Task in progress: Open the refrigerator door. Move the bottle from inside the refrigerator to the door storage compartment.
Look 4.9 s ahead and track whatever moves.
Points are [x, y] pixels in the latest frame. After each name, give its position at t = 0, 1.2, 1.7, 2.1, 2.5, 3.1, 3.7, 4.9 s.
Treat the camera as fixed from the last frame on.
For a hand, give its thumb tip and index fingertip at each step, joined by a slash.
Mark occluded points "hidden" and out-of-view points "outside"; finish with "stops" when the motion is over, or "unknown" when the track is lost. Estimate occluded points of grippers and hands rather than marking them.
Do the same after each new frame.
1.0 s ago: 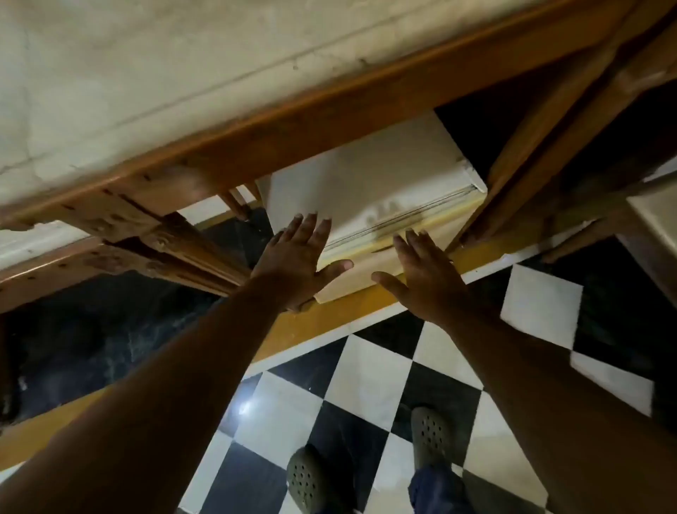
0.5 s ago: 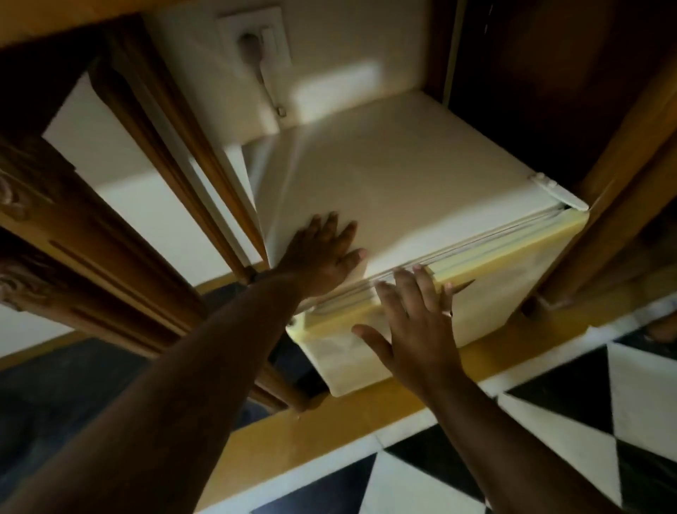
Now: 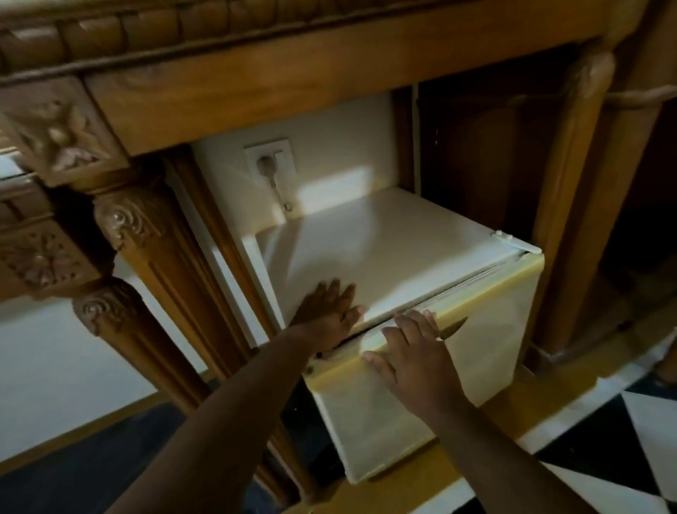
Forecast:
cream mini refrigerator door: [428, 366] [641, 472] outside outside stops
clear bottle with pink cap: hidden outside outside outside [613, 439] [537, 371] stops
clear bottle with pink cap: hidden [383, 342] [383, 342] [383, 342] [383, 342] [383, 342] [383, 343] [548, 392]
left hand: [363, 308]/[354, 283] [442, 290]/[448, 265] [449, 284]/[447, 257] [455, 286]/[450, 256] [456, 287]/[451, 254] [459, 292]/[451, 255] [455, 280]/[457, 256] [456, 280]/[455, 254]
right hand: [371, 354]/[392, 344] [582, 387]/[623, 323] [648, 378]/[630, 330] [642, 475]/[655, 453] [644, 484]/[665, 454] [522, 361]/[545, 338] [372, 352]/[389, 326] [548, 348]/[558, 352]

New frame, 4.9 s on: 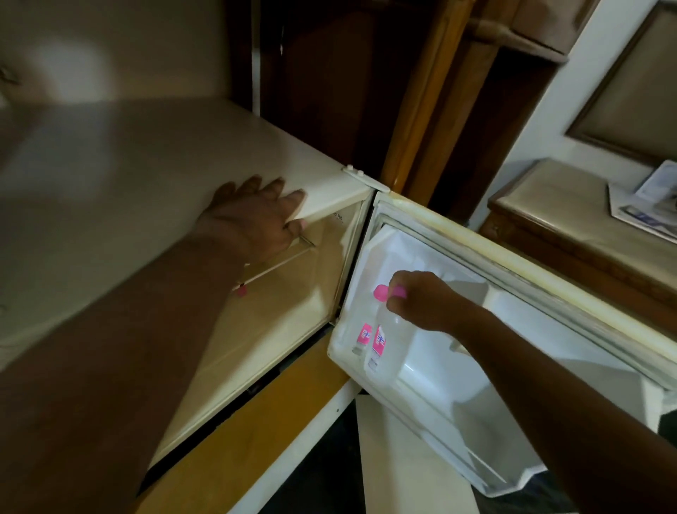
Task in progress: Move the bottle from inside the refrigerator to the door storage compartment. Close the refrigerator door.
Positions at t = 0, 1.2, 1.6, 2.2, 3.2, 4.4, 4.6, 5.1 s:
cream mini refrigerator door: [481, 350] [481, 350] [481, 350] [481, 350] [481, 350] [498, 351] [486, 369] [369, 415]
clear bottle with pink cap: [239, 288] [239, 288] [239, 288] [235, 314] [431, 352] [447, 380] [447, 380] hidden
left hand: [305, 217]/[303, 185] [303, 219]/[305, 187] [302, 220]/[301, 186] [302, 221]/[302, 188] [301, 216]/[301, 184] [302, 217]/[303, 185] [301, 214]/[298, 186] [211, 215]/[187, 206]
right hand: [390, 293]/[398, 295] [272, 327]/[297, 300] [238, 309]/[237, 279] [237, 325]/[244, 326] [433, 332]/[427, 316] [458, 285]/[481, 239] [459, 287]/[477, 248] [357, 320]/[386, 265]

